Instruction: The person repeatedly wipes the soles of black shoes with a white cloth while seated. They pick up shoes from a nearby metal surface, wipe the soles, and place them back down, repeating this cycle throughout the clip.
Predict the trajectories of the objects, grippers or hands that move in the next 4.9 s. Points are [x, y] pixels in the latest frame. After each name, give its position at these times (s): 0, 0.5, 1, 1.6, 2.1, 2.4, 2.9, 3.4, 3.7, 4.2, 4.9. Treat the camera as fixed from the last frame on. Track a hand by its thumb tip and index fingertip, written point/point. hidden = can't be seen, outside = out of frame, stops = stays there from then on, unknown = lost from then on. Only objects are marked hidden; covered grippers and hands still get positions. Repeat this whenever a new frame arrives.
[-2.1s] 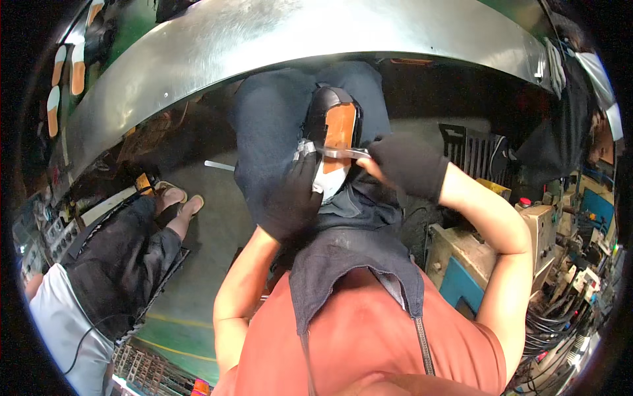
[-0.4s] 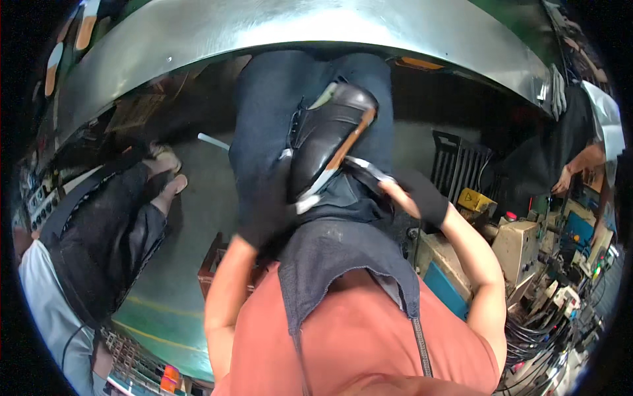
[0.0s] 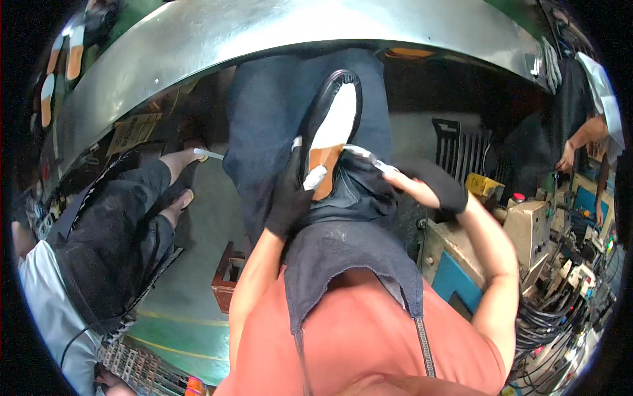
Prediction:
metal lasting pliers: [370, 158] [355, 163] [351, 185] [364, 177] [356, 117] [349, 120] [393, 134] [336, 148] [332, 137] [342, 136] [355, 135]
black shoe with white and tan sole: [331, 134] [321, 122] [316, 131] [305, 133] outside outside outside outside outside hidden hidden
black shoe with white and tan sole: hidden hidden hidden hidden outside outside [279, 159] [331, 134] [324, 131] [322, 209] [327, 149]
left hand: [331, 169]/[305, 137] [318, 153]/[295, 131] [303, 147]/[294, 129] [314, 146]/[302, 122] outside outside [262, 161]/[232, 113] [303, 55]/[332, 73] [277, 64]/[321, 78] [259, 172]/[301, 158] [318, 130]/[301, 107]
right hand: [386, 174]/[393, 183] [375, 172]/[386, 166] [370, 200]/[381, 192] [369, 192]/[364, 206] [363, 127]/[359, 150] [359, 131]/[353, 151] [399, 138]/[382, 158] [348, 155]/[324, 173] [341, 156]/[334, 183] [352, 256]/[352, 237] [360, 166]/[349, 177]

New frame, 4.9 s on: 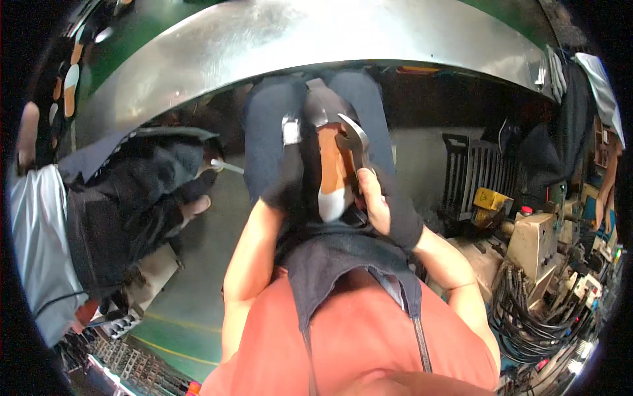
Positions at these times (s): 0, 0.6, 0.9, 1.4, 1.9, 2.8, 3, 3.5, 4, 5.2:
metal lasting pliers: [357, 147] [344, 114] [347, 115] [357, 151] [356, 164] [319, 217] [348, 186] [368, 169] [352, 163] [348, 153]
black shoe with white and tan sole: [330, 158] [328, 150] [329, 148] [334, 137] [327, 138] [329, 135] [325, 141] [335, 136] [322, 126] [329, 130]
left hand: [324, 142]/[311, 121] [315, 153]/[299, 142] [325, 164]/[305, 146] [338, 141]/[312, 116] [336, 180]/[302, 146] [343, 182]/[335, 162] [336, 201]/[318, 171] [337, 176]/[312, 145] [317, 157]/[293, 135] [323, 168]/[313, 131]
right hand: [360, 174]/[352, 186] [355, 131]/[360, 152] [362, 131]/[360, 139] [371, 157]/[387, 169] [368, 175]/[377, 173] [349, 211]/[356, 196] [372, 196]/[384, 190] [381, 181]/[382, 189] [374, 172]/[380, 169] [363, 162]/[376, 154]

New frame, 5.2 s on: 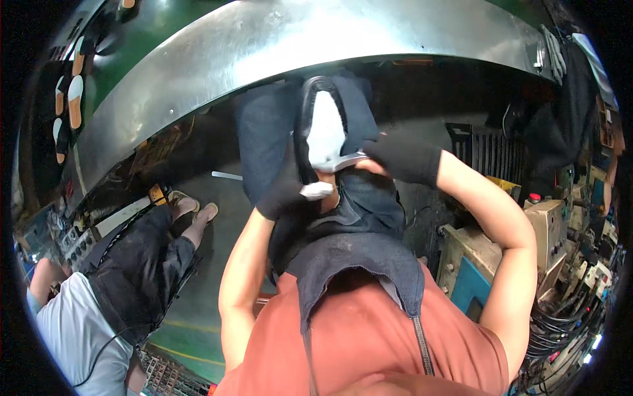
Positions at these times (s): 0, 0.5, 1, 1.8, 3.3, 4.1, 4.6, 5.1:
metal lasting pliers: [344, 160] [314, 152] [364, 123] [347, 126] [382, 118] [327, 162] [334, 186] [332, 162]
black shoe with white and tan sole: [321, 142] [324, 141] [313, 148] [315, 163] outside outside outside hidden
black shoe with white and tan sole: hidden hidden hidden hidden [236, 6] [311, 166] [315, 171] [340, 226]
left hand: [321, 177]/[307, 139] [323, 164]/[325, 136] [316, 169]/[312, 148] [318, 175]/[318, 161] [203, 57]/[196, 40] [293, 109]/[317, 112] [302, 164]/[328, 146] [311, 191]/[317, 177]
right hand: [360, 169]/[373, 158] [341, 168]/[345, 166] [355, 157]/[359, 161] [332, 163]/[339, 159] [371, 125]/[368, 143] [345, 186]/[323, 192] [337, 205]/[326, 198] [358, 256]/[345, 244]

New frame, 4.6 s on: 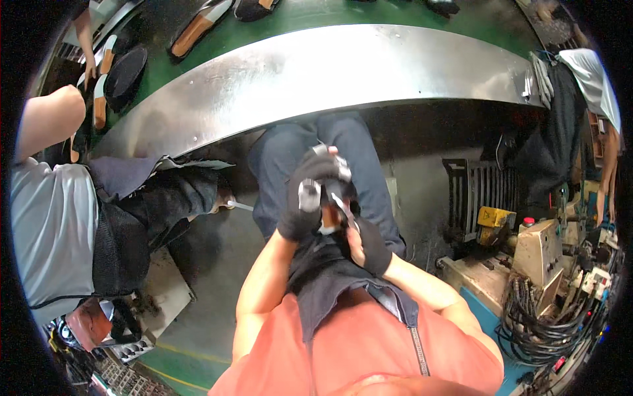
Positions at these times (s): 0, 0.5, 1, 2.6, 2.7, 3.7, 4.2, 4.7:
metal lasting pliers: [343, 211] [343, 190] [343, 169] [359, 212] [358, 212] [333, 256] [355, 226] [375, 211]
black shoe with white and tan sole: [331, 193] [344, 246] [328, 183] [335, 181] [337, 182] [338, 180] stops
left hand: [323, 185]/[342, 174] [323, 215]/[328, 204] [323, 184]/[305, 167] [346, 224]/[314, 201] [345, 224]/[314, 201] [349, 225]/[336, 203] [349, 230]/[328, 200] [345, 208]/[319, 180]
right hand: [346, 227]/[336, 221] [360, 280]/[349, 269] [352, 184]/[351, 206] [373, 219]/[379, 220] [371, 219]/[377, 221] [355, 257]/[365, 241] [366, 238]/[378, 231] [390, 224]/[393, 227]

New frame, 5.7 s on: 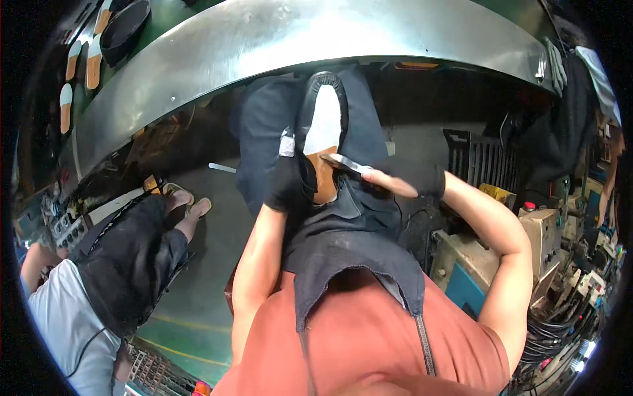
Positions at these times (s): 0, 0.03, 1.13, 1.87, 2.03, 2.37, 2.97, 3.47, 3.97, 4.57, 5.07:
metal lasting pliers: [350, 165] [347, 161] [335, 184] [392, 176] [380, 173] [365, 137] [371, 135] [368, 155] [314, 153] [317, 146] [320, 140]
black shoe with white and tan sole: [322, 137] [323, 136] [330, 147] [317, 139] [341, 27] outside outside outside outside hidden hidden
black shoe with white and tan sole: hidden hidden hidden outside outside outside [247, 50] [310, 158] [308, 149] [328, 219] [311, 147]
left hand: [318, 162]/[306, 144] [318, 164]/[307, 147] [322, 158]/[320, 142] [325, 136]/[314, 109] [327, 5]/[346, 6] outside [208, 61]/[198, 42] [309, 143]/[309, 115] [260, 100]/[312, 111] [333, 262]/[301, 183] [279, 141]/[283, 130]
right hand: [360, 180]/[359, 182] [362, 175]/[359, 180] [360, 208]/[365, 200] [394, 185]/[375, 201] [385, 174]/[366, 195] [368, 135]/[357, 159] [376, 133]/[359, 149] [377, 175]/[363, 199] [326, 167]/[320, 192] [349, 263]/[332, 244] [335, 154]/[324, 173]

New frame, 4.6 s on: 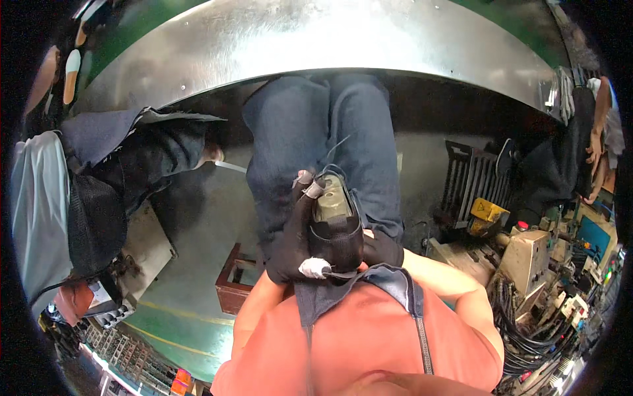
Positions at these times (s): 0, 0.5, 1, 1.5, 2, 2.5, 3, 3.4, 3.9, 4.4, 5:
metal lasting pliers: [337, 153] [341, 147] [354, 161] [352, 154] [353, 189] [359, 179] [348, 204] [336, 201] [389, 188] [367, 185] [366, 165]
black shoe with white and tan sole: [334, 224] [318, 149] [338, 154] [324, 145] [333, 148] [332, 139] [333, 144] [334, 140] [344, 147] [343, 140] [331, 138]
left hand: [343, 269]/[317, 189] [296, 142]/[298, 130] [327, 197]/[321, 163] [322, 142]/[306, 122] [336, 202]/[310, 174] [340, 178]/[329, 165] [331, 186]/[324, 171] [338, 203]/[327, 172] [336, 172]/[327, 149] [335, 163]/[325, 144] [308, 136]/[327, 153]
right hand: [351, 269]/[336, 249] [356, 164]/[340, 180] [374, 173]/[391, 171] [380, 173]/[396, 163] [365, 202]/[370, 204] [376, 199]/[389, 197] [369, 219]/[377, 214] [358, 212]/[368, 201] [403, 210]/[399, 214] [382, 191]/[392, 189] [379, 176]/[375, 184]

